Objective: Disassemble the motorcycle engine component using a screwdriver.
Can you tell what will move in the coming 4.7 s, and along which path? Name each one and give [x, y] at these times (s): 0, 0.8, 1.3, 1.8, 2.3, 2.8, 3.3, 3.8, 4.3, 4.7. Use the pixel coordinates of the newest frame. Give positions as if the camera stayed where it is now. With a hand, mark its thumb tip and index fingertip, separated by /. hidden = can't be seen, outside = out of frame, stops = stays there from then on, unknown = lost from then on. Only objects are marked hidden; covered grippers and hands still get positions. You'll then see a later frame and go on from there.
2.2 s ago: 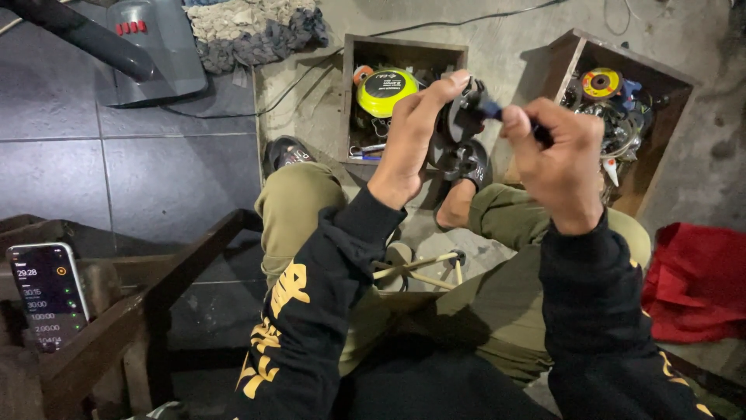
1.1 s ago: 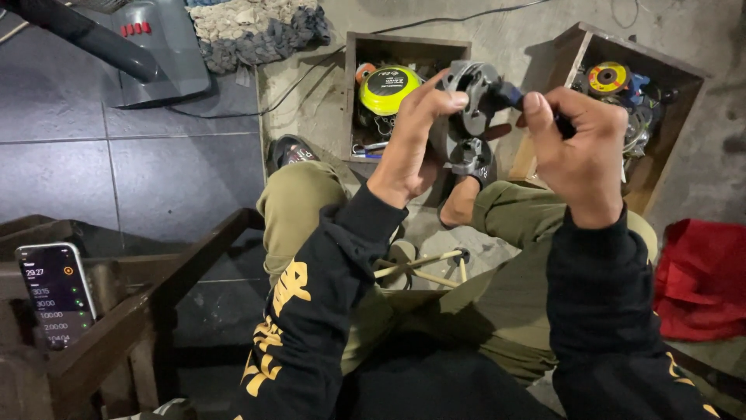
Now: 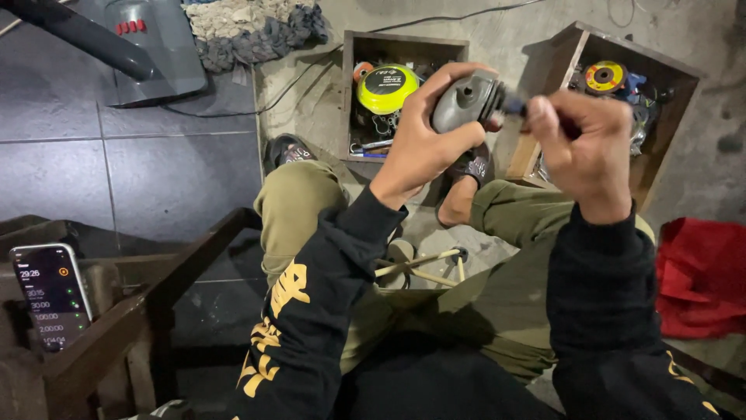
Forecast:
grey metal engine component: [466, 107] [471, 111] [469, 110] [465, 108] [464, 106] [454, 114] [451, 118] [450, 108] [455, 110] [457, 112]
small black and blue brush-like tool: [530, 111] [534, 115] [531, 116] [525, 120] [523, 118] [508, 119] [510, 107] [507, 109] [495, 129] [513, 112]
left hand: [480, 130]/[493, 82] [483, 136]/[491, 84] [482, 134]/[486, 81] [479, 131]/[481, 78] [479, 129]/[479, 77] [446, 73]/[473, 97] [435, 73]/[451, 68] [435, 70]/[445, 51] [453, 78]/[453, 66] [461, 85]/[467, 71]
right hand: [534, 103]/[529, 134] [534, 108]/[528, 139] [530, 107]/[523, 141] [522, 117]/[520, 149] [523, 109]/[517, 143] [503, 111]/[507, 139] [508, 99]/[508, 127] [508, 102]/[509, 126] [492, 124]/[494, 153] [509, 107]/[507, 138]

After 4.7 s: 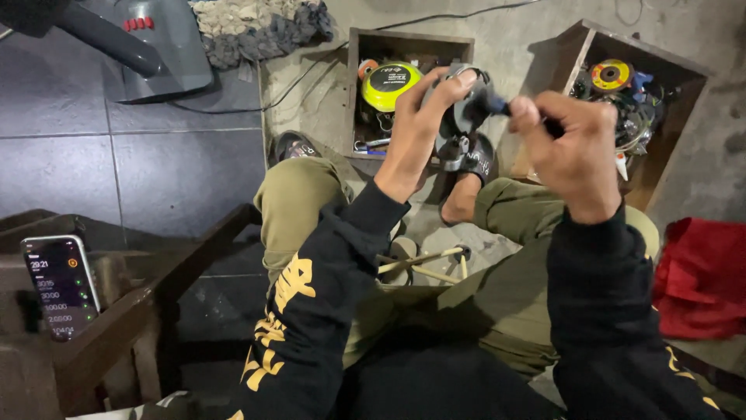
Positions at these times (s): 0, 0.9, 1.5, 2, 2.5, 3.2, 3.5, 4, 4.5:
small black and blue brush-like tool: [516, 113] [523, 115] [527, 104] [502, 110] [514, 114] [489, 132] [481, 138] [489, 127] [495, 117]
left hand: [465, 86]/[471, 72] [481, 119]/[489, 75] [475, 118]/[486, 78] [463, 107]/[472, 71] [467, 88]/[474, 75] [466, 78]/[454, 71] [467, 77]/[449, 70] [464, 85]/[457, 78] [459, 80]/[452, 76]
right hand: [513, 108]/[510, 139] [520, 107]/[525, 144] [527, 93]/[531, 138] [502, 102]/[518, 143] [512, 110]/[514, 133] [481, 126]/[493, 155] [477, 131]/[495, 163] [484, 124]/[489, 152] [495, 108]/[503, 143]

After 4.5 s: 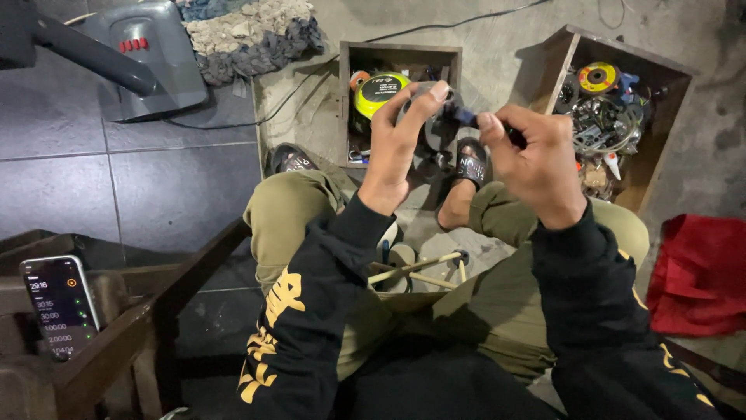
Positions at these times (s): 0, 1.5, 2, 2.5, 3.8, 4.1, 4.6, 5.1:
small black and blue brush-like tool: [481, 123] [462, 148] [476, 132] [472, 133] [467, 143] [473, 135] [468, 141] [462, 146]
left hand: [443, 89]/[439, 85] [440, 87]/[438, 96] [434, 95]/[433, 96] [433, 98]/[435, 96] [432, 104]/[440, 116] [435, 102]/[438, 113] [435, 99]/[435, 114] [430, 97]/[430, 95]
right hand: [481, 114]/[491, 148] [462, 141]/[477, 170] [474, 125]/[480, 157] [475, 126]/[477, 159] [467, 140]/[489, 171] [471, 131]/[493, 163] [468, 135]/[480, 169] [465, 136]/[472, 167]

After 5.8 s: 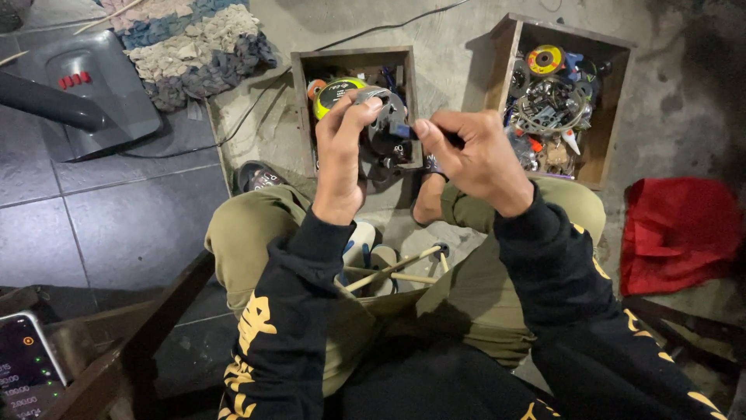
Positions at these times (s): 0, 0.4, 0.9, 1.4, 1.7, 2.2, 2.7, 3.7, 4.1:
right hand: [422, 122]/[431, 155] [416, 133]/[427, 163] [415, 132]/[424, 164] [414, 133]/[427, 165] [411, 129]/[442, 160] [411, 131]/[427, 162] [414, 128]/[430, 158] [417, 123]/[435, 153] [407, 132]/[427, 162]

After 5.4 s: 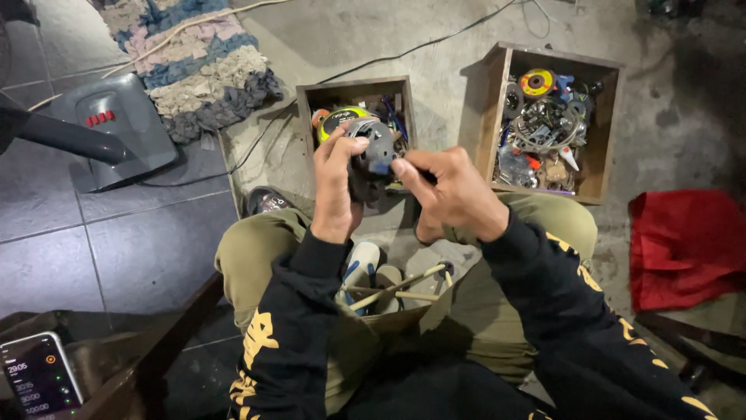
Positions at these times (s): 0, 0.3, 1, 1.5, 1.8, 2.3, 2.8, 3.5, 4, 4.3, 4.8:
small black and blue brush-like tool: [399, 169] [406, 156] [410, 154] [408, 159] [400, 166] [398, 168] [400, 161] [414, 153] [410, 161] [412, 156] [404, 174]
left hand: [365, 141]/[365, 128] [364, 142]/[366, 124] [369, 140]/[369, 127] [363, 129]/[368, 134] [358, 122]/[365, 133] [360, 121]/[364, 136] [364, 129]/[374, 125] stops
right hand: [399, 159]/[415, 188] [405, 153]/[416, 178] [410, 150]/[422, 177] [409, 152]/[425, 181] [400, 159]/[419, 188] [398, 163]/[414, 188] [399, 163]/[418, 188] [412, 153]/[426, 177] [407, 161]/[418, 184] [408, 155]/[421, 179] [399, 173]/[409, 194]

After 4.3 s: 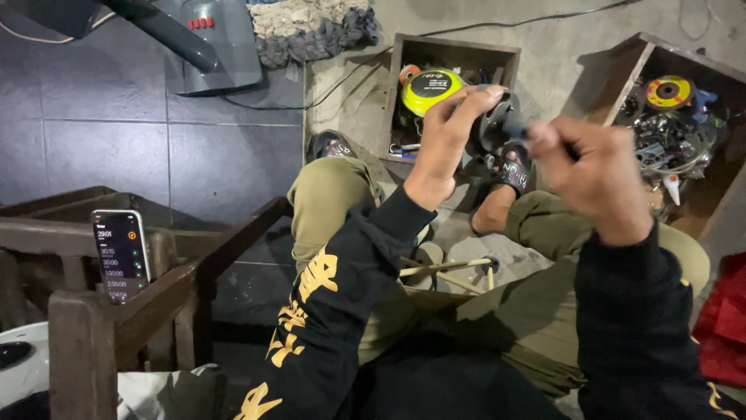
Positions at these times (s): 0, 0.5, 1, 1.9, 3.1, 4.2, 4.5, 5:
small black and blue brush-like tool: [535, 135] [519, 152] [519, 153] [527, 153] [528, 141] [518, 154] [527, 153] [512, 163]
left hand: [492, 97]/[504, 91] [494, 96]/[506, 92] [497, 94]/[508, 93] [501, 98]/[510, 103] [500, 93]/[496, 97] [505, 88]/[496, 96] [500, 100]/[510, 106] [493, 105]/[504, 105]
right hand: [533, 133]/[535, 164] [516, 150]/[516, 176] [517, 149]/[521, 183] [523, 150]/[523, 180] [532, 137]/[533, 168] [519, 151]/[523, 179] [524, 148]/[530, 183] [510, 160]/[518, 191]

